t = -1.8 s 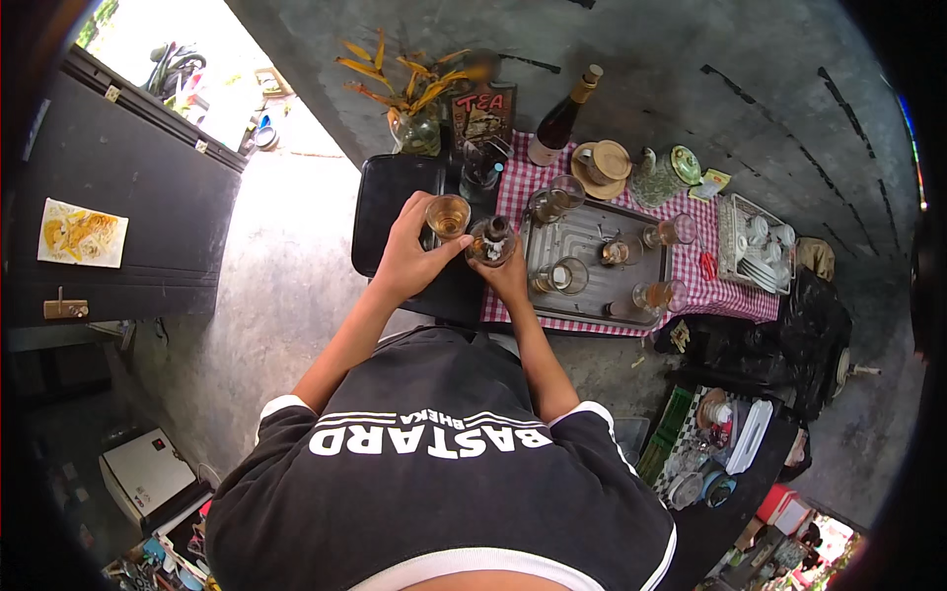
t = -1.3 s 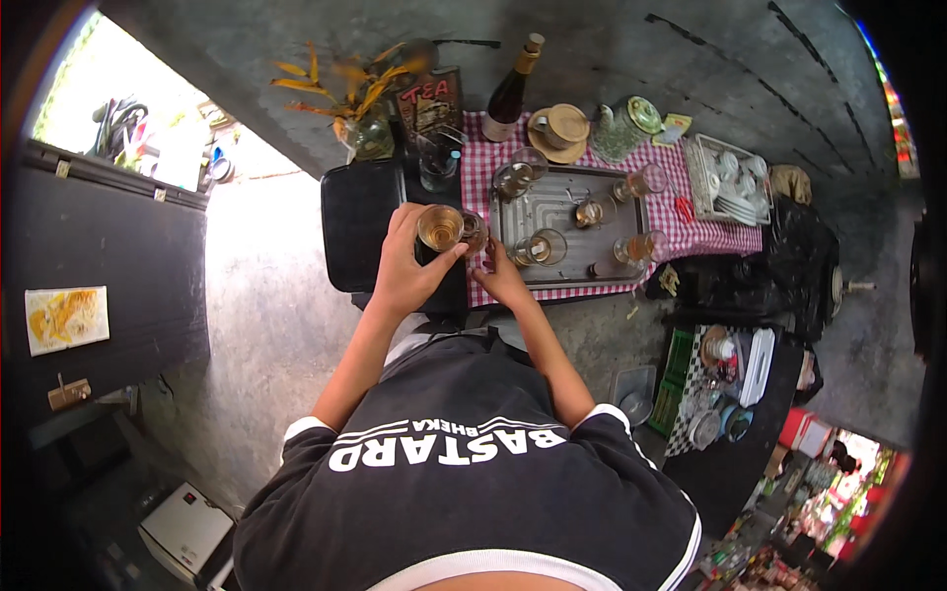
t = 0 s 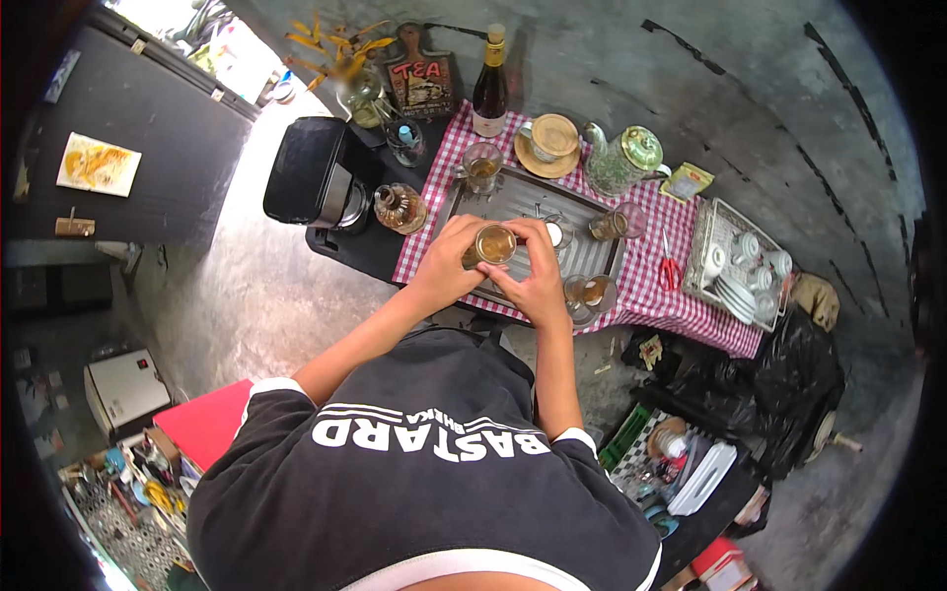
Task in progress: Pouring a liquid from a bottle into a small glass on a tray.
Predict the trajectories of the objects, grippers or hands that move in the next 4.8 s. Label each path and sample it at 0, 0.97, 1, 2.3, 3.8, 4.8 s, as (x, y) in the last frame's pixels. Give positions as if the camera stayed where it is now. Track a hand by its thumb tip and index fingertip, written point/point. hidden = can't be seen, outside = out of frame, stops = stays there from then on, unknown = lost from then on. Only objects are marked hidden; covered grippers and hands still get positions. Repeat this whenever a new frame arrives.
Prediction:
small clear drinking glass: (493, 245) (498, 245) (499, 245) (506, 237) (511, 240) (512, 243)
left hand: (500, 267)/(498, 231) (449, 257)/(445, 231) (448, 255)/(445, 231) (473, 250)/(469, 251) (482, 251)/(477, 250) (482, 252)/(479, 250)
right hand: (478, 269)/(502, 223) (493, 265)/(502, 228) (492, 265)/(501, 228) (508, 253)/(511, 222) (513, 256)/(513, 226) (513, 259)/(514, 229)

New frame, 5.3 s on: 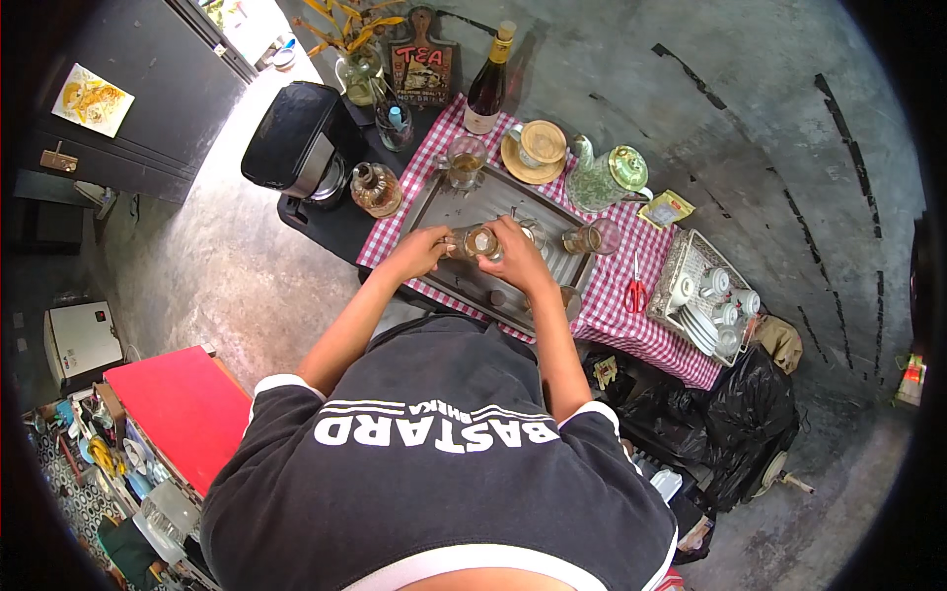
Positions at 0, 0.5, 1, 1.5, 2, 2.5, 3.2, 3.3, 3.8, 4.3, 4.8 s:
small clear drinking glass: (482, 241) (481, 243) (478, 243) (469, 240) (465, 242) (453, 240) (441, 237) stops
left hand: (452, 246)/(448, 245) (453, 247)/(449, 245) (451, 247)/(447, 246) (443, 246)/(441, 245) (442, 246)/(439, 244) (433, 246)/(432, 241) (425, 246)/(427, 238) stops
right hand: (481, 258)/(485, 230) (481, 258)/(485, 231) (477, 260)/(482, 230) (466, 258)/(472, 228) (464, 258)/(470, 230) (453, 258)/(458, 228) (440, 254)/(446, 223) stops

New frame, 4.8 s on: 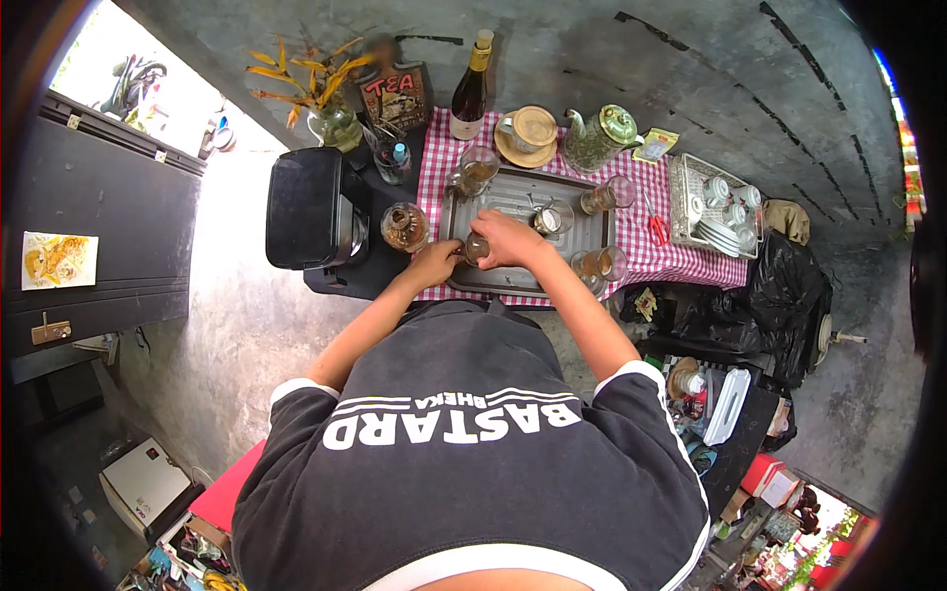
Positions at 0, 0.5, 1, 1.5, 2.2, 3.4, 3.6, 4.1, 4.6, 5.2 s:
small clear drinking glass: (476, 245) (475, 245) (474, 248) (475, 249) (477, 250) (502, 241) (516, 238) (527, 247) (475, 262) (401, 229)
left hand: (460, 256)/(461, 246) (459, 255)/(460, 248) (458, 255)/(457, 248) (459, 255)/(461, 250) (461, 255)/(462, 250) (457, 259)/(452, 249) (453, 259)/(449, 252) (449, 265)/(441, 250) (477, 286)/(458, 253) (418, 253)/(400, 222)
right hand: (483, 264)/(481, 234) (485, 262)/(482, 236) (486, 267)/(488, 243) (485, 267)/(483, 239) (488, 270)/(481, 238) (500, 258)/(499, 230) (512, 253)/(509, 222) (524, 267)/(518, 232) (475, 280)/(469, 246) (428, 272)/(433, 209)

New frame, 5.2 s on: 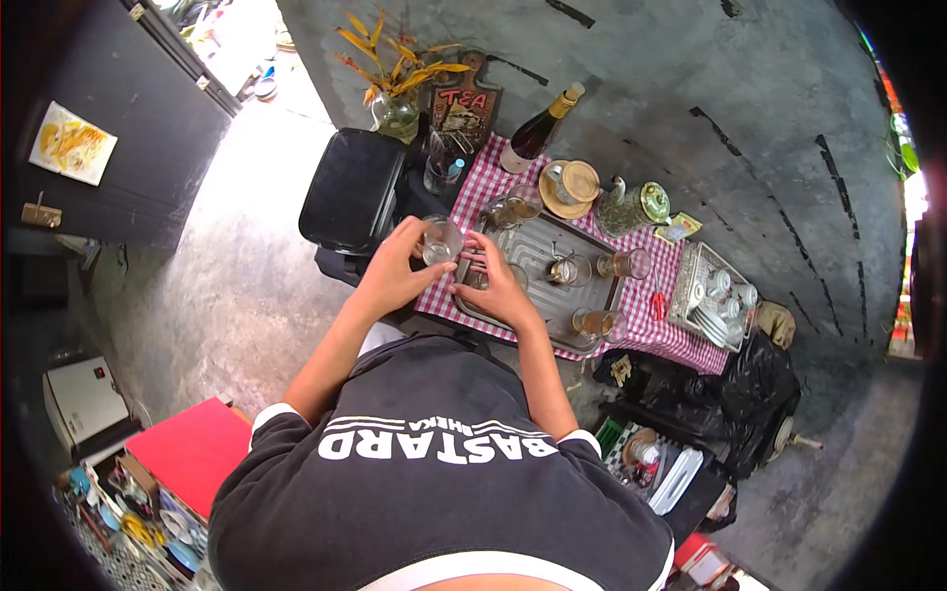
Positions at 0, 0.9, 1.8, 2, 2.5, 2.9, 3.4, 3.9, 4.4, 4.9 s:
small clear drinking glass: (440, 241) (404, 191) (402, 196) (402, 194) (401, 193) (405, 193) (403, 193) (405, 194) (417, 183) (462, 176)
clear whisky bottle with black neck: (438, 239) (441, 242) (440, 241) (440, 239) (439, 238) (441, 239) (438, 237) (457, 237) (518, 222) (588, 221)
left hand: (449, 268)/(440, 233) (408, 215)/(408, 188) (408, 220)/(406, 190) (408, 220)/(405, 190) (407, 220)/(403, 190) (409, 219)/(405, 188) (408, 217)/(403, 187) (409, 219)/(405, 187) (426, 211)/(418, 179) (473, 204)/(466, 171)
right hand: (448, 288)/(470, 230) (421, 252)/(466, 233) (414, 249)/(465, 232) (414, 249)/(463, 232) (411, 251)/(459, 231) (417, 250)/(460, 230) (410, 253)/(447, 231) (422, 262)/(467, 230) (465, 261)/(523, 210) (560, 270)/(572, 202)

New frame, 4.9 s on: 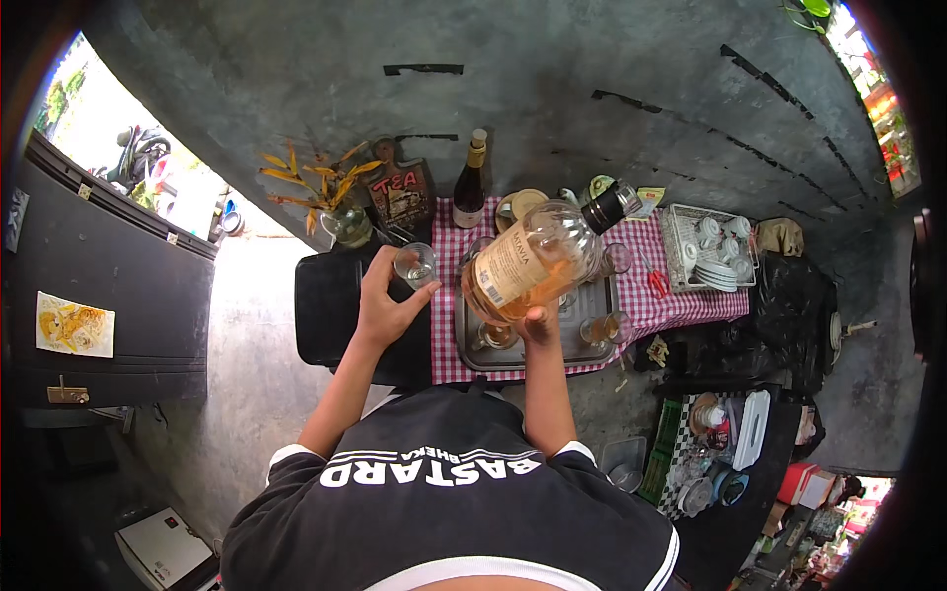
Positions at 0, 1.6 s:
small clear drinking glass: (414, 264) (555, 277)
clear whisky bottle with black neck: (537, 259) (625, 236)
left hand: (434, 285)/(417, 258) (569, 304)/(550, 269)
right hand: (528, 314)/(523, 241) (634, 251)/(660, 198)

